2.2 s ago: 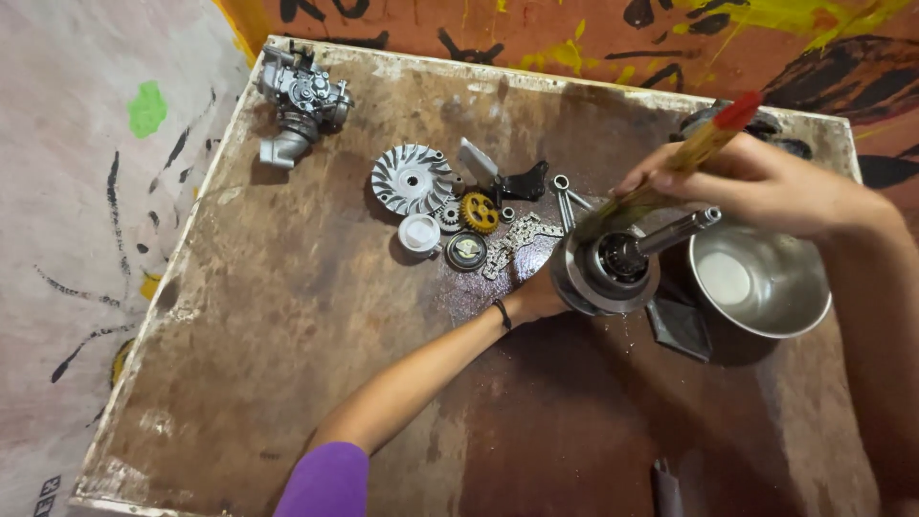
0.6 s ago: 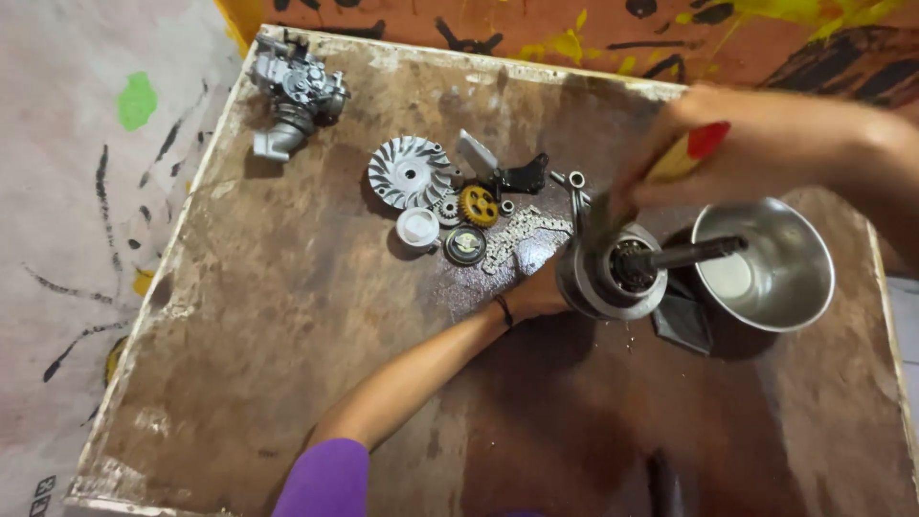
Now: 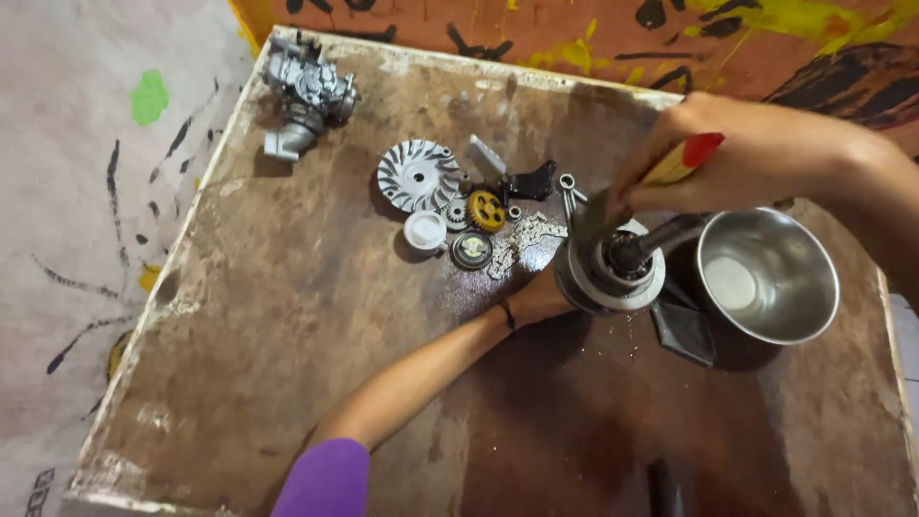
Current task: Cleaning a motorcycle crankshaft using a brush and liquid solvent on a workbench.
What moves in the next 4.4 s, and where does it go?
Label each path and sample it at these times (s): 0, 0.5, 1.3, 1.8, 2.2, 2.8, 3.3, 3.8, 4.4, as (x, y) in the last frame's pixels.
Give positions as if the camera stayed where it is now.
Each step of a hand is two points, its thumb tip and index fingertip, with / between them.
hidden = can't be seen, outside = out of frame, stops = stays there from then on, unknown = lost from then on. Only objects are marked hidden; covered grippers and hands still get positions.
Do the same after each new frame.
wooden paintbrush with red tip: (640, 190) (663, 201) (674, 217) (665, 231) (672, 225) (674, 216) (674, 222) (665, 242) (664, 234)
metal motorcycle crankshaft: (613, 264) (624, 275) (623, 279) (617, 285) (624, 276) stops
left hand: (621, 265)/(629, 253) (621, 299)/(624, 240) (618, 311)/(626, 247) (623, 314)/(630, 234) (620, 311)/(624, 239) (631, 304)/(639, 238) (622, 305)/(630, 243) (634, 286)/(645, 233) (627, 270)/(637, 251)
right hand: (633, 218)/(612, 217) (647, 231)/(628, 225) (645, 239)/(619, 231) (661, 244)/(635, 235) (653, 246)/(635, 238) (660, 245)/(630, 244) (647, 249)/(623, 239) (642, 257)/(617, 253) (649, 253)/(618, 248)

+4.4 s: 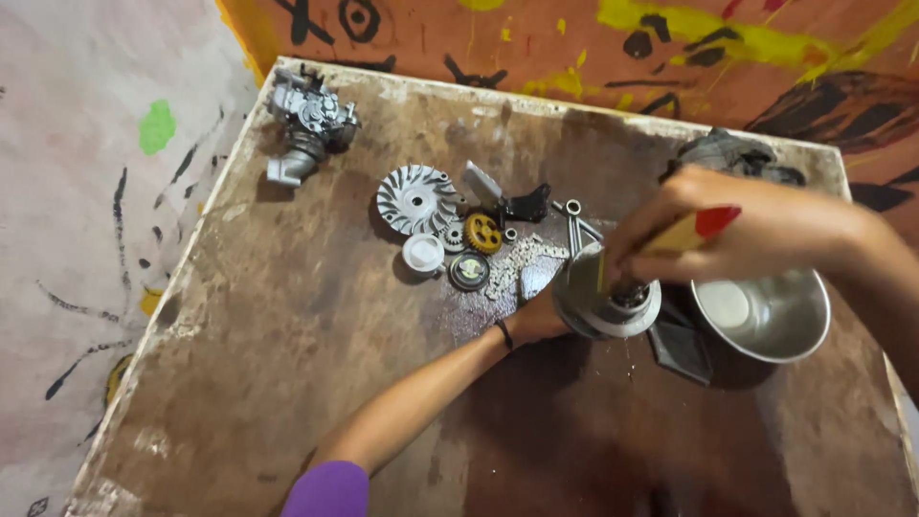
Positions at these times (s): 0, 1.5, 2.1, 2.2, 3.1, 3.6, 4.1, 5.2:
wooden paintbrush with red tip: (646, 253) (656, 234) (659, 250) (655, 239) (686, 322) (702, 365) (666, 359) (755, 349)
left hand: (616, 286)/(626, 267) (629, 315)/(627, 233) (623, 319)/(627, 250) (621, 330)/(625, 247) (609, 309)/(607, 258) (609, 323)/(612, 266) (616, 314)/(618, 260) (626, 314)/(630, 267)
right hand: (632, 271)/(603, 266) (641, 247)/(624, 240) (636, 261)/(618, 255) (625, 264)/(610, 257) unknown

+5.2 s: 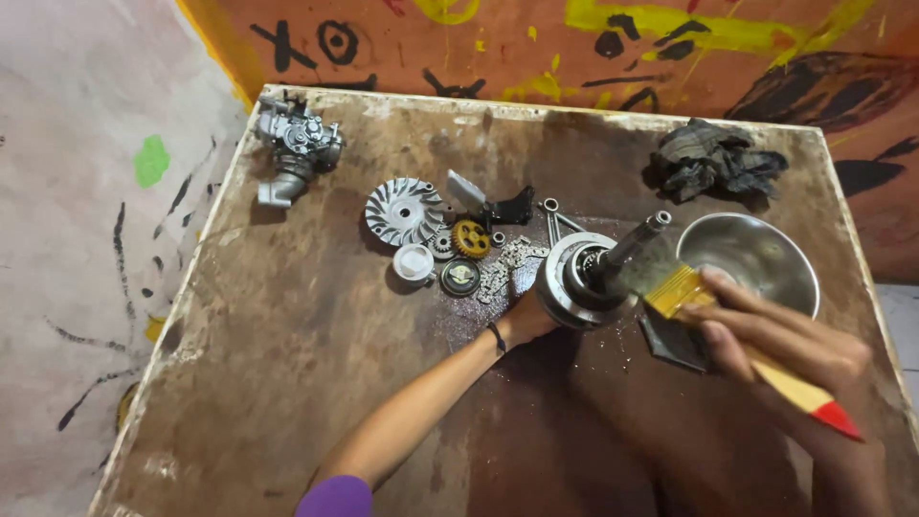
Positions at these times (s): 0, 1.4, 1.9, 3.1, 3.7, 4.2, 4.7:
wooden paintbrush with red tip: (718, 327) (723, 318) (736, 306) (722, 293) (718, 288) (734, 290) (750, 300)
right hand: (714, 336)/(697, 311) (741, 303)/(711, 300) (735, 301)/(705, 295) (716, 285)/(693, 264) (720, 280)/(692, 263) (738, 284)/(708, 266) (741, 286)/(710, 266)

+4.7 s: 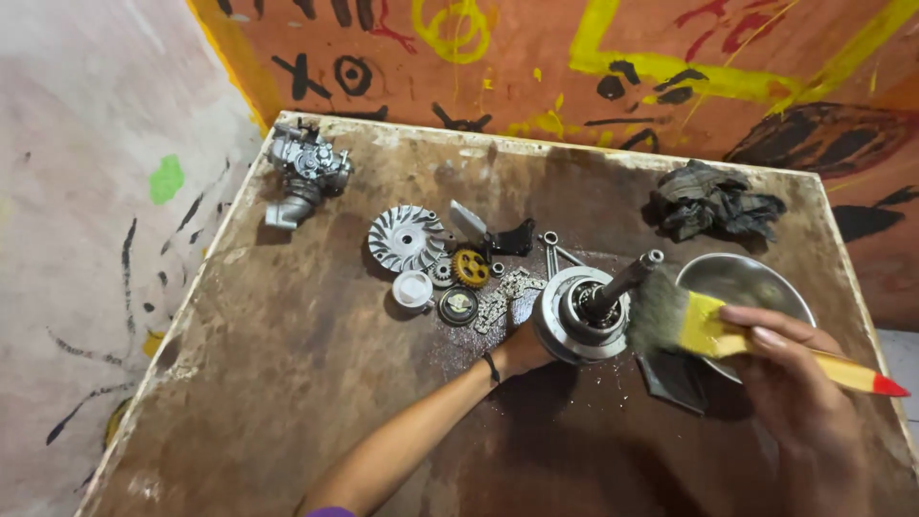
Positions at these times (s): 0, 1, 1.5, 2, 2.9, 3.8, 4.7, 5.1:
wooden paintbrush with red tip: (754, 342) (727, 344) (716, 364) (682, 439) (711, 431) (740, 343) (690, 292) (701, 253)
left hand: (608, 340)/(611, 294) (594, 333)/(599, 283) stops
right hand: (745, 328)/(715, 306) (726, 336)/(698, 325) (719, 357)/(688, 338) (739, 366)/(726, 336) (789, 403)/(762, 356) (730, 329)/(717, 290) (670, 295)/(665, 292) (654, 237)/(654, 250)

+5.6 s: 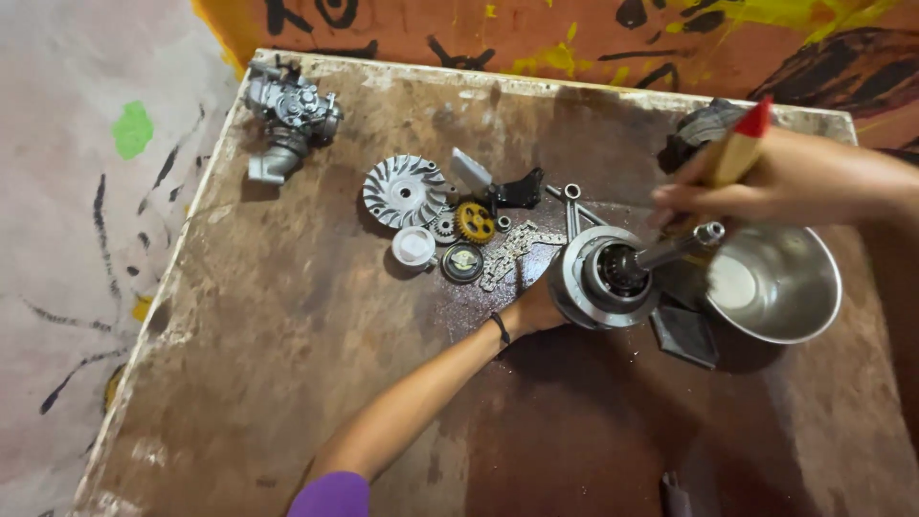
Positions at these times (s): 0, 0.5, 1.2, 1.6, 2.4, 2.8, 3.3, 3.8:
wooden paintbrush with red tip: (714, 194) (693, 174) (689, 178) (735, 214) (660, 374) (687, 366) (721, 360) (701, 383)
left hand: (608, 307)/(611, 246) (599, 300)/(598, 248) (606, 316)/(605, 244) (608, 314)/(607, 250) (601, 318)/(606, 299) (605, 297)/(606, 249) stops
right hand: (669, 211)/(666, 222) (660, 197)/(657, 203) (639, 197)/(635, 192) (693, 237)/(691, 235) (621, 363)/(611, 331) (666, 364)/(642, 332) (692, 367)/(672, 328) (695, 363)/(657, 327)

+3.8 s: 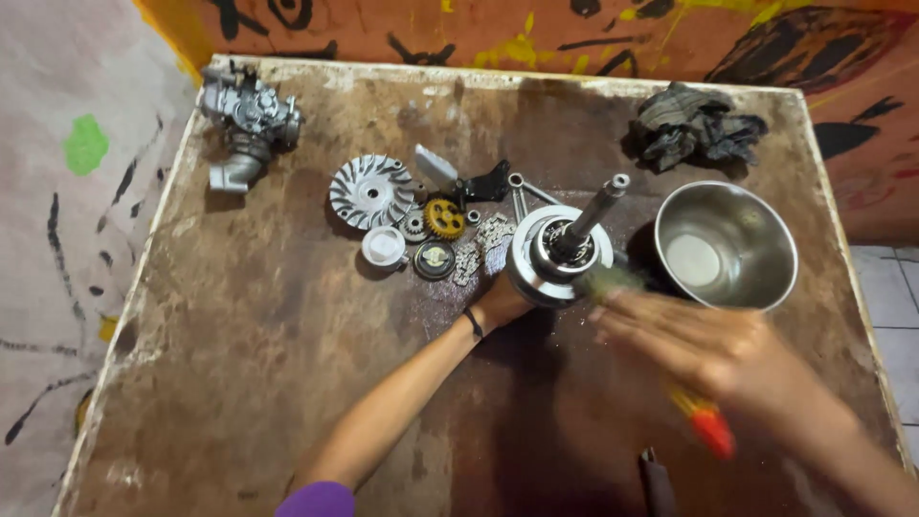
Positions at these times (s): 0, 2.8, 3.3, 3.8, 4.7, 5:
wooden paintbrush with red tip: (658, 356) hidden hidden hidden (696, 246) (685, 240)

